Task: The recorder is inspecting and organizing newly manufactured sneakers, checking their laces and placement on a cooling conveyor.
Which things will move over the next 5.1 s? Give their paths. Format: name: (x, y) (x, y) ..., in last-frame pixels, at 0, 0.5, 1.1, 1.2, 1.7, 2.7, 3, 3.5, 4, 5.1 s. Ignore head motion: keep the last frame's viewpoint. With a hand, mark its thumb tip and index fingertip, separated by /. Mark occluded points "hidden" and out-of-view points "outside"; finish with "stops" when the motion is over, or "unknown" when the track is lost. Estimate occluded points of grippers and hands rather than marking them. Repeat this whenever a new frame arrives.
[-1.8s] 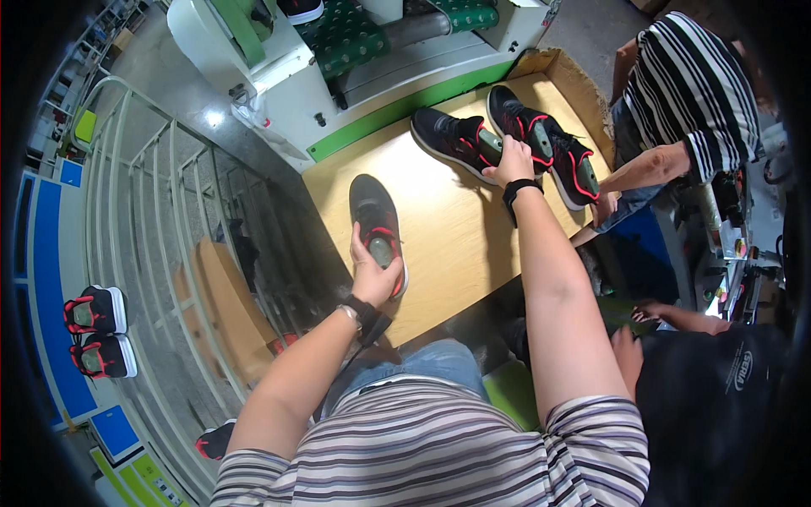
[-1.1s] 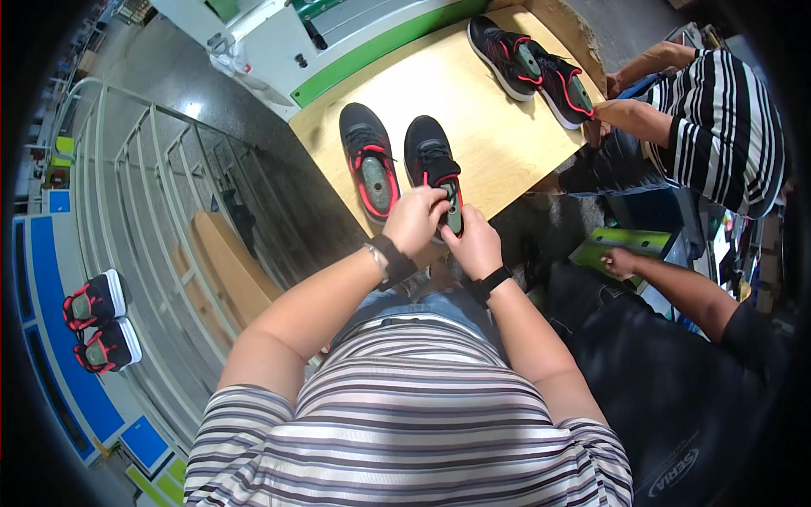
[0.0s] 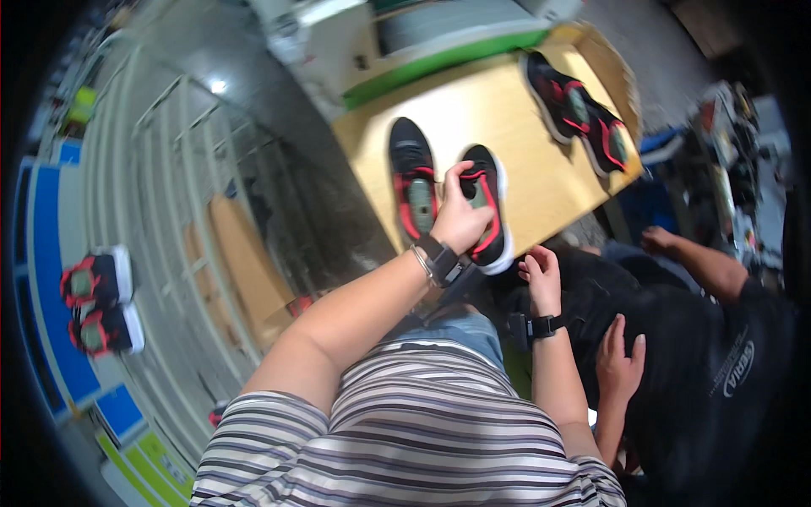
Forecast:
black sneaker with red trim: (413, 177) (387, 204) (134, 439) (136, 405) (133, 386) stops
black sneaker with red trim: (485, 209) (140, 355) (183, 493) (168, 441) (159, 427) stops
black sneaker with red trim: (555, 95) (555, 95) (555, 95) (555, 95) (555, 95) (497, 159) (394, 228) (368, 260) (372, 250) (370, 231)
black sneaker with red trim: (603, 137) (603, 137) (603, 137) (603, 137) (603, 137) (549, 164) (451, 223) (432, 233) (426, 246) (430, 216)
left hand: (488, 212)/(473, 169) (157, 393)/(98, 373) (190, 497)/(160, 505) (162, 440)/(143, 462) (219, 360)/(167, 366) (464, 184)/(451, 142) (392, 266)/(352, 227) (375, 267)/(376, 254) (372, 243)/(382, 232) (381, 256)/(366, 213)
right hand: (524, 253)/(529, 244) (412, 212)/(429, 171) (141, 424)/(99, 374) (143, 399)/(102, 370) (398, 223)/(396, 201) (517, 199)/(549, 179) (439, 262)/(464, 229) (440, 192)/(444, 184) (453, 256)/(450, 244) (418, 248)/(452, 213)

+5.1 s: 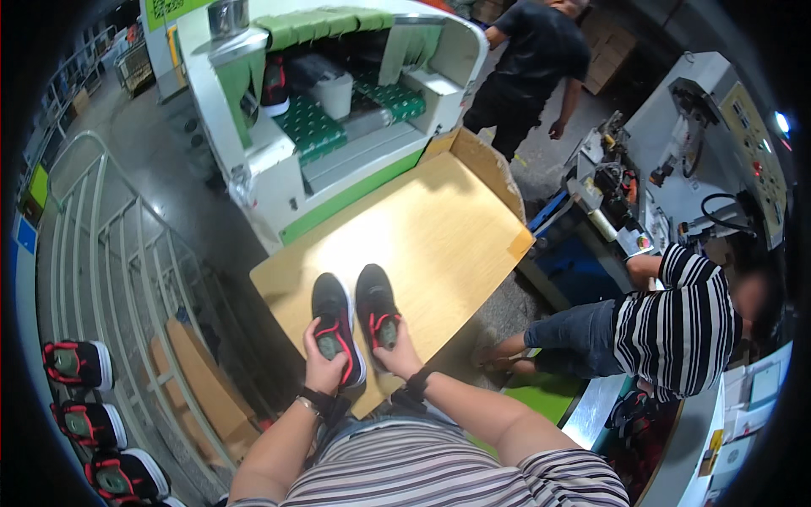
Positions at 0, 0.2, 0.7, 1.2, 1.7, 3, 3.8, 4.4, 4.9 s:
black sneaker with red trim: (336, 328) (300, 298) (297, 305) (294, 309) (295, 309) (298, 309) (311, 312) (312, 314) (299, 309)
black sneaker with red trim: (378, 314) (336, 292) (335, 293) (334, 298) (334, 297) (335, 297) (342, 290) (341, 289) (335, 295)
left hand: (344, 356)/(325, 322) (320, 329)/(295, 298) (318, 324)/(292, 295) (321, 320)/(293, 292) (322, 320)/(294, 292) (320, 321)/(292, 293) (306, 319)/(282, 287) (307, 321)/(283, 287) (319, 322)/(293, 291)
right hand: (372, 346)/(394, 313) (340, 331)/(360, 292) (334, 327)/(354, 285) (336, 324)/(356, 281) (337, 323)/(355, 280) (334, 325)/(355, 282) (325, 322)/(345, 281) (326, 321)/(345, 280) (335, 323)/(356, 280)

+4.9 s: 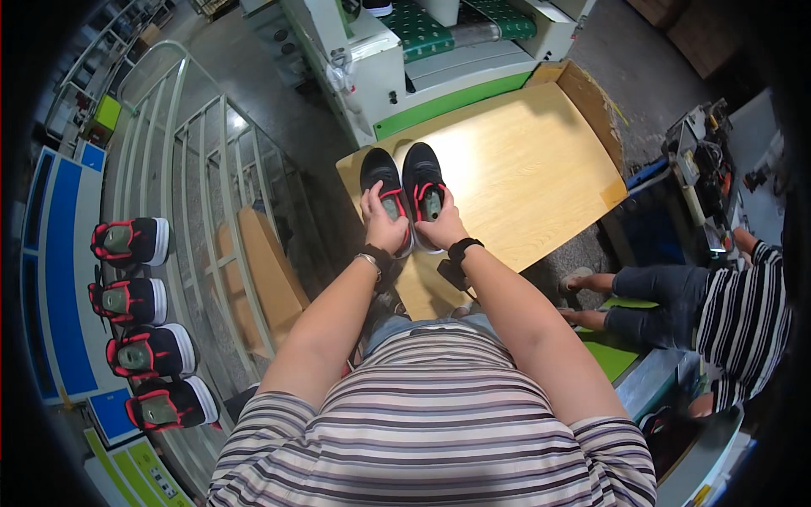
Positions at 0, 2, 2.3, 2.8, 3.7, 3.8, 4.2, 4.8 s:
black sneaker with red trim: hidden hidden hidden hidden (730, 182) (730, 182) (730, 182) (567, 108)

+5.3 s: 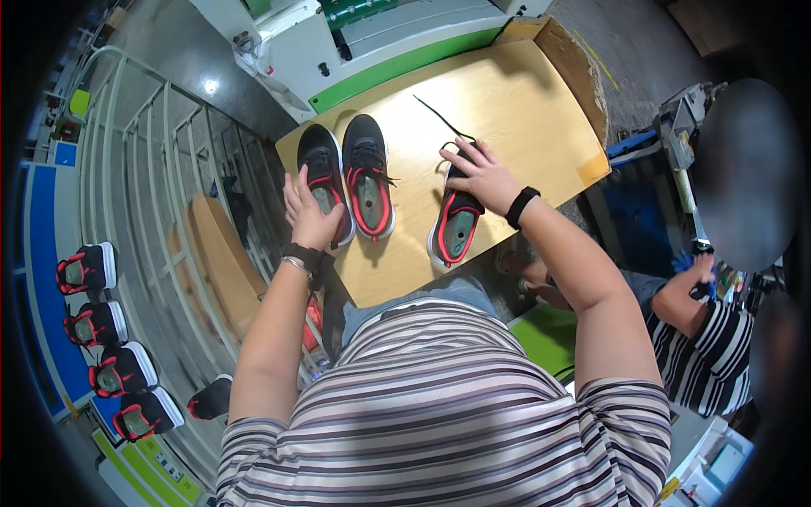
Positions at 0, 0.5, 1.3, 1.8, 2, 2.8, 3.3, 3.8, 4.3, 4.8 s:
black sneaker with red trim: (457, 209) (506, 211) (540, 179) (538, 168) (539, 164) (540, 162) (621, 187) (617, 214) (459, 217) (458, 199)
left hand: (337, 204)/(306, 166) (453, 205)/(459, 176) (481, 197)/(482, 214) (471, 179)/(489, 178) (466, 184)/(479, 181) (468, 193)/(463, 194) (460, 190)/(461, 197) (461, 201)/(464, 192) (341, 204)/(336, 188) (389, 201)/(349, 167)
right hand: (472, 183)/(453, 177) (505, 198)/(500, 190) (488, 244)/(483, 239) (489, 178)/(483, 184) (471, 173)/(466, 175) (474, 197)/(479, 194) (465, 197)/(466, 196) (467, 219)/(469, 228) (501, 234)/(506, 227) (441, 232)/(485, 194)

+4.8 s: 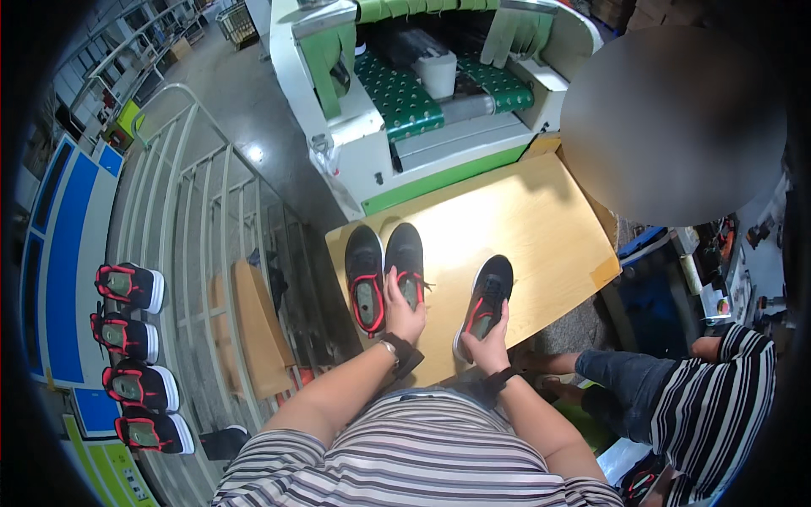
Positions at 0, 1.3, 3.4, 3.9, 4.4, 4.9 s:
black sneaker with red trim: (404, 273) outside hidden hidden hidden hidden
black sneaker with red trim: (484, 307) outside hidden hidden hidden hidden
left hand: (421, 301)/(389, 268) outside (377, 303)/(343, 270) stops
right hand: (464, 333)/(505, 301) (196, 500)/(137, 455) (437, 355)/(440, 309) unknown

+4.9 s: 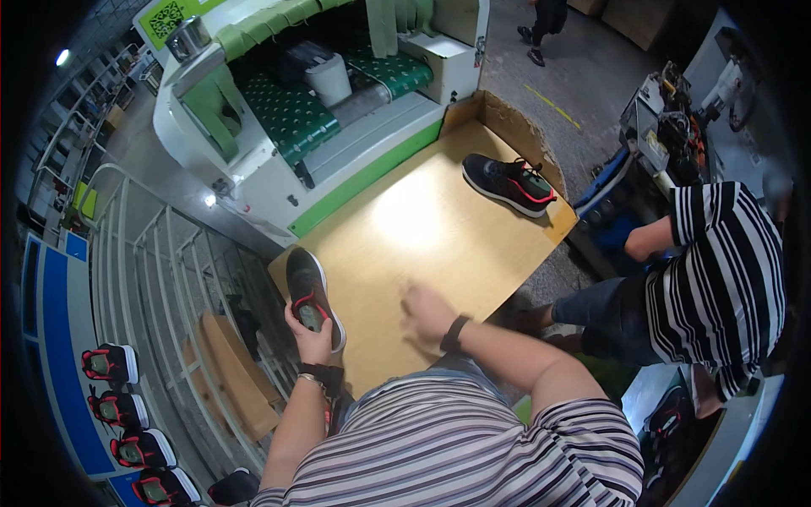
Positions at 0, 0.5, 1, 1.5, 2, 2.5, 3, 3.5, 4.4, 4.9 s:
black sneaker with red trim: (312, 298) (309, 296) (316, 307) (319, 309) (322, 314) (320, 313) (316, 307) (313, 312) stops
black sneaker with red trim: (508, 185) (503, 194) (381, 294) (379, 297) (379, 296) (386, 292) (344, 284) stops
black sneaker with red trim: hidden hidden hidden hidden hidden (609, 164) (609, 164) (506, 180) (447, 253) (430, 271)
left hand: (326, 320)/(290, 301) (332, 318)/(294, 293) (338, 324)/(300, 303) (345, 330)/(302, 304) (311, 330)/(300, 318) (325, 328)/(301, 310) (334, 323)/(293, 304) (331, 329)/(286, 310) stops
right hand: (407, 324)/(401, 286) (510, 213)/(525, 188) (395, 317)/(414, 297) (404, 303)/(399, 297) (402, 292)/(394, 286) (395, 297)/(408, 285) (351, 328)/(362, 274) (514, 198)/(535, 171) (429, 278)/(431, 271) (435, 325)/(430, 307)

